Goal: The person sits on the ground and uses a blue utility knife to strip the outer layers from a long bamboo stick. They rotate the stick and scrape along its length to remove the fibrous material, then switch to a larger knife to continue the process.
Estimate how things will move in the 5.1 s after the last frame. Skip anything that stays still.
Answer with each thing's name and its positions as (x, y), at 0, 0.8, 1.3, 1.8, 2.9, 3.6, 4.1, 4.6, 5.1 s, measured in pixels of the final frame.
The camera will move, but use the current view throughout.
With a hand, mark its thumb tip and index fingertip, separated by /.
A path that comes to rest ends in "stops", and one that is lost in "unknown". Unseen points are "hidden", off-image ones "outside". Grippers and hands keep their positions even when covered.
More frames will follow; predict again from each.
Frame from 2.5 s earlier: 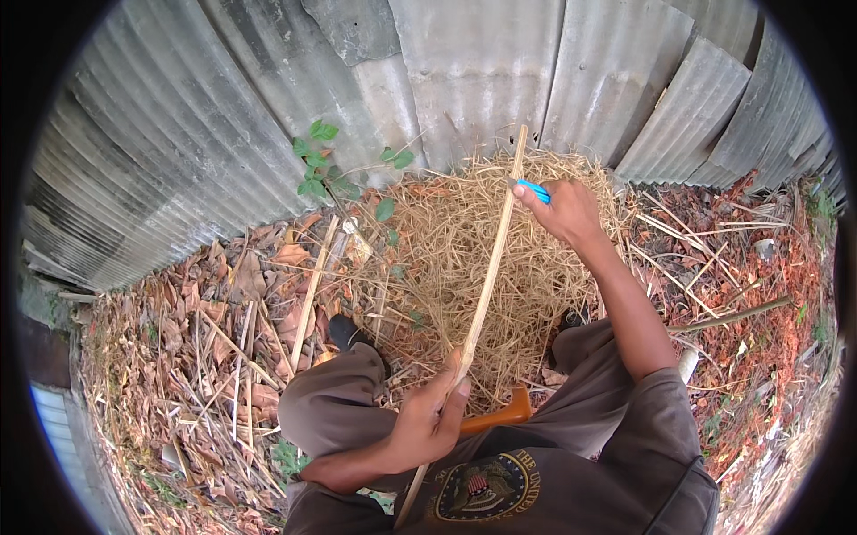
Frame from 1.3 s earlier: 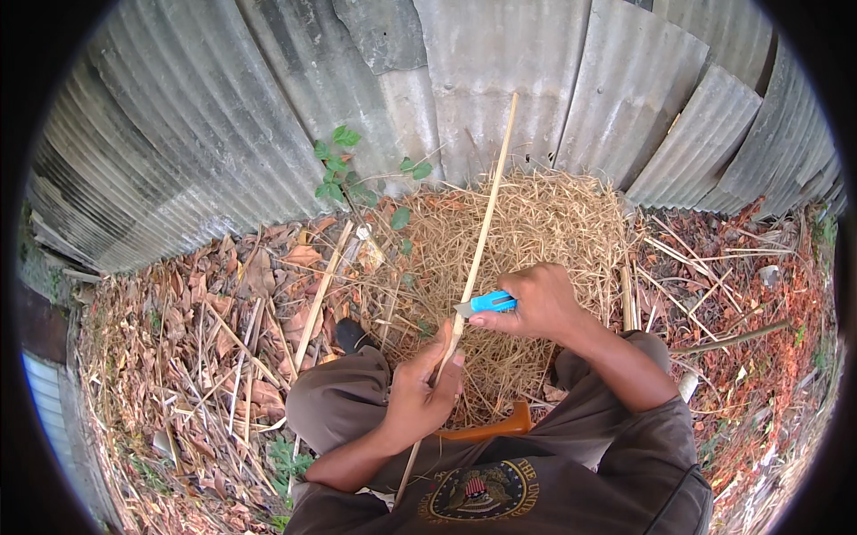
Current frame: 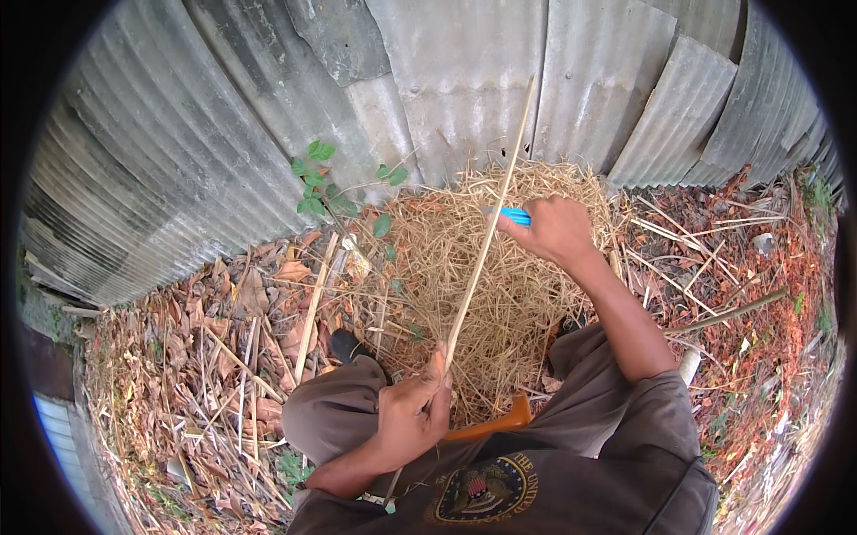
long thin bamboo strip: (466, 302) (441, 298) (449, 302) (459, 312) (432, 313) (432, 313) (431, 311) (450, 312) (474, 320)
blue utility knife: (516, 215) (463, 303) (502, 225) (527, 195) (470, 274) (475, 266) (463, 285) (510, 215) (569, 162)
left hand: (444, 386)/(440, 344) (436, 362)/(428, 320) (438, 370)/(432, 328) (442, 383)/(440, 344) (409, 345)/(438, 346) (408, 349)/(413, 369) (406, 350)/(419, 375) (422, 364)/(434, 390) (433, 386)/(442, 412)
right hand: (492, 225)/(538, 231) (447, 323)/(494, 298) (481, 235)/(524, 242) (501, 203)/(540, 222) (451, 292)/(496, 281) (452, 296)/(498, 285) (446, 297)/(491, 285) (484, 228)/(524, 236) (547, 152)/(575, 186)

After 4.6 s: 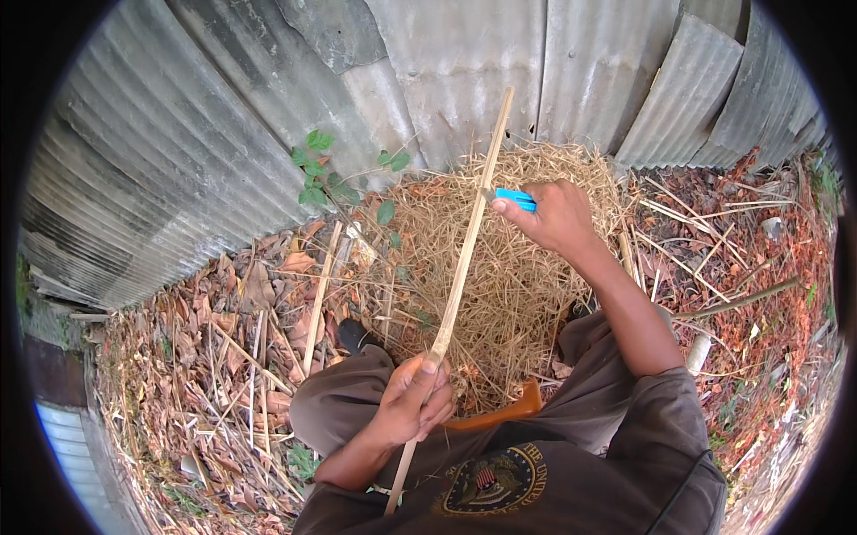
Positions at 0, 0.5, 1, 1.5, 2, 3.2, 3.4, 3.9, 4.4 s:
long thin bamboo strip: (454, 302) (479, 310) (437, 300) (446, 301) (442, 304) (436, 304) (439, 300) (446, 303) (561, 327)
blue utility knife: (514, 199) (574, 143) (473, 303) (497, 221) (487, 237) (480, 294) (476, 273) (482, 263) hidden
left hand: (426, 358)/(440, 384) (438, 380)/(448, 407) (420, 349)/(434, 372) (422, 351)/(437, 379) (417, 348)/(431, 374) (423, 348)/(437, 371) (427, 352)/(441, 376) (430, 347)/(443, 375) (473, 415)/(470, 437)
right hand: (487, 213)/(529, 220) (552, 132)/(581, 167) (457, 322)/(498, 294) (470, 245)/(512, 244) (466, 255)/(505, 245) (461, 317)/(504, 293) (454, 302)/(502, 274) (460, 272)/(499, 262) (617, 109)/(617, 153)

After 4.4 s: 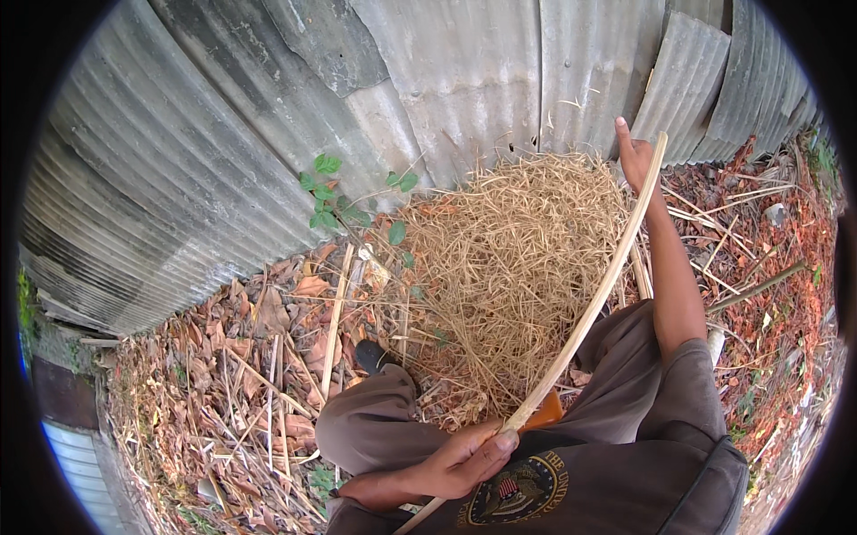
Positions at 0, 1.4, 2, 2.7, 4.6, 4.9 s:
long thin bamboo strip: (578, 334) (478, 328) (498, 321) (464, 309) (458, 321) (454, 315)
blue utility knife: hidden (517, 225) (563, 162) (501, 248) (552, 196) (487, 282)
left hand: (499, 425)/(497, 447) (457, 374)/(463, 407) (471, 393)/(477, 425) (467, 369)/(466, 339) (458, 384)/(452, 353) (460, 375)/(452, 344)
right hand: (615, 116)/(619, 160) (495, 234)/(535, 246) (542, 151)/(569, 184) (479, 277)/(526, 265) (537, 199)/(570, 220) (472, 302)/(518, 281)

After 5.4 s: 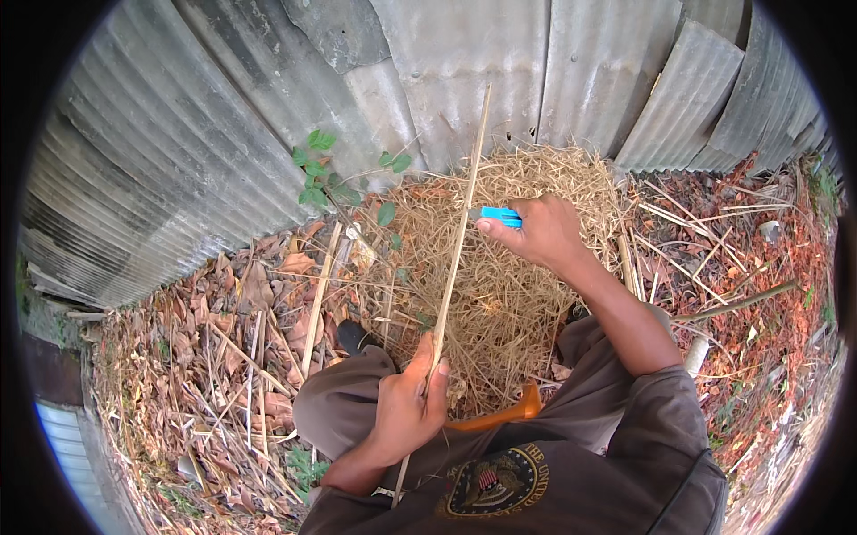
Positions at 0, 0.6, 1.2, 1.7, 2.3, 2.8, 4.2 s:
long thin bamboo strip: (447, 294) (462, 299) (456, 298) (467, 300) (473, 306) (447, 307) (448, 307)
blue utility knife: (499, 217) (504, 232) (493, 242) (525, 189) (606, 148) (488, 219) (480, 297)
left hand: (443, 369)/(430, 336) (452, 376)/(442, 343) (450, 370)/(438, 335) (451, 369)/(442, 333) (454, 377)/(454, 346) (444, 353)/(455, 333) (444, 356)/(454, 329)
right hand: (474, 242)/(519, 239) (488, 252)/(532, 251) (475, 264)/(523, 260) (497, 212)/(539, 217) (577, 132)/(596, 175) (464, 243)/(512, 244) (471, 297)/(516, 283)

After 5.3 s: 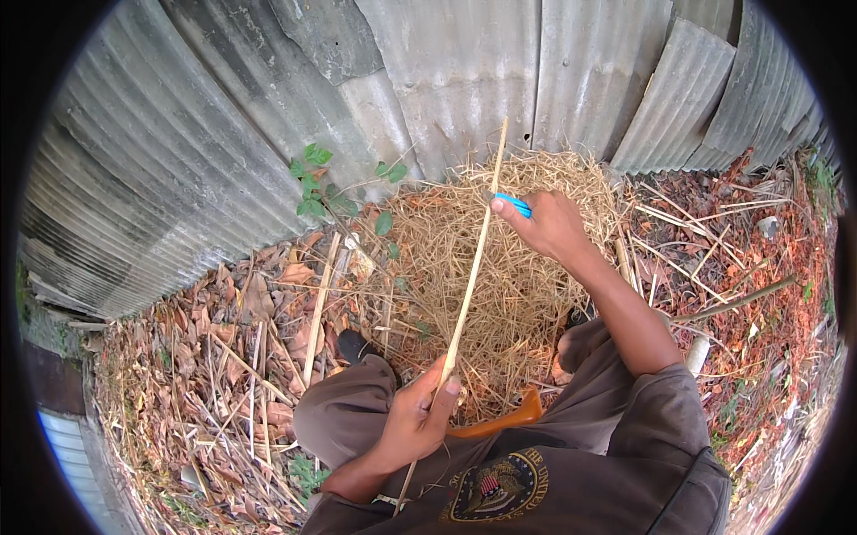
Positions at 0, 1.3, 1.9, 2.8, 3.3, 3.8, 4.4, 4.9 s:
long thin bamboo strip: (462, 316) (447, 310) (450, 306) (493, 327) (436, 309) (439, 307) (449, 314) (480, 327)
blue utility knife: (513, 205) (476, 298) (480, 269) (590, 149) (465, 299) (471, 266) (477, 284) (544, 173)
left hand: (452, 382)/(454, 354) (440, 365)/(454, 342) (448, 373)/(452, 346) (467, 406)/(481, 380) (431, 356)/(454, 354) (439, 361)/(454, 355) (449, 380)/(454, 368) (459, 397)/(462, 384)
right hand: (484, 224)/(528, 236) (466, 303)/(508, 289) (461, 287)/(504, 267) (571, 138)/(592, 170) (451, 323)/(496, 296) (454, 286)/(501, 272) (466, 280)/(508, 272) (513, 182)/(549, 210)

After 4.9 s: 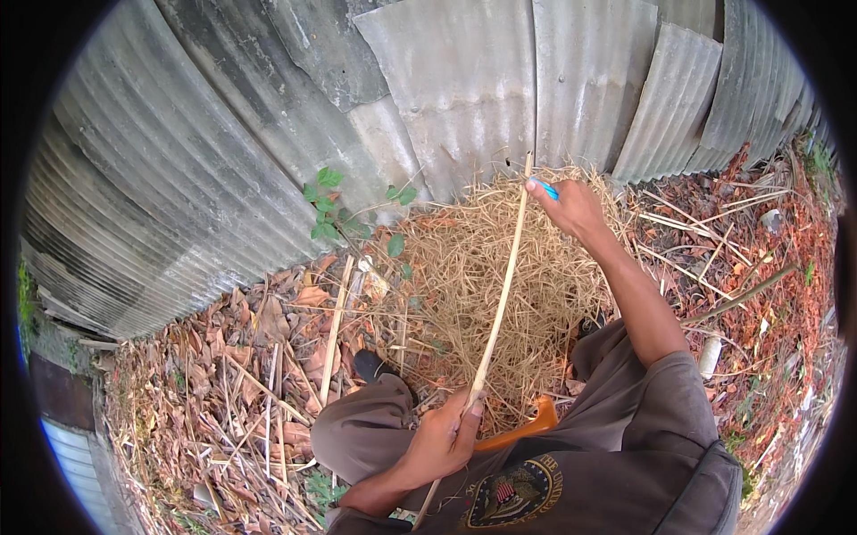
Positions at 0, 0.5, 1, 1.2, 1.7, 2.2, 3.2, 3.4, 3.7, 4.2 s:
long thin bamboo strip: (493, 337) (499, 338) (486, 332) (559, 327) (452, 323) (458, 333) (462, 341) (454, 336) (462, 332) (474, 335)
blue utility knife: (545, 189) (559, 176) (533, 193) (523, 217) (485, 292) (489, 280) (514, 220) (486, 299) (509, 219) (625, 161)
left hand: (475, 405)/(477, 393) (478, 414)/(482, 400) (475, 417)/(477, 399) (486, 426)/(492, 409) (447, 366)/(458, 389) (449, 366)/(455, 395) (445, 368)/(450, 400) (440, 369)/(444, 402) (450, 370)/(453, 403) (454, 382)/(454, 413)
right hand: (516, 199)/(552, 224) (534, 174)/(564, 205) (522, 182)/(553, 209) (579, 137)/(595, 180) (470, 319)/(513, 298) (473, 299)/(515, 292) (489, 237)/(530, 250) (471, 308)/(518, 295) (495, 222)/(534, 227) (596, 146)/(616, 182)

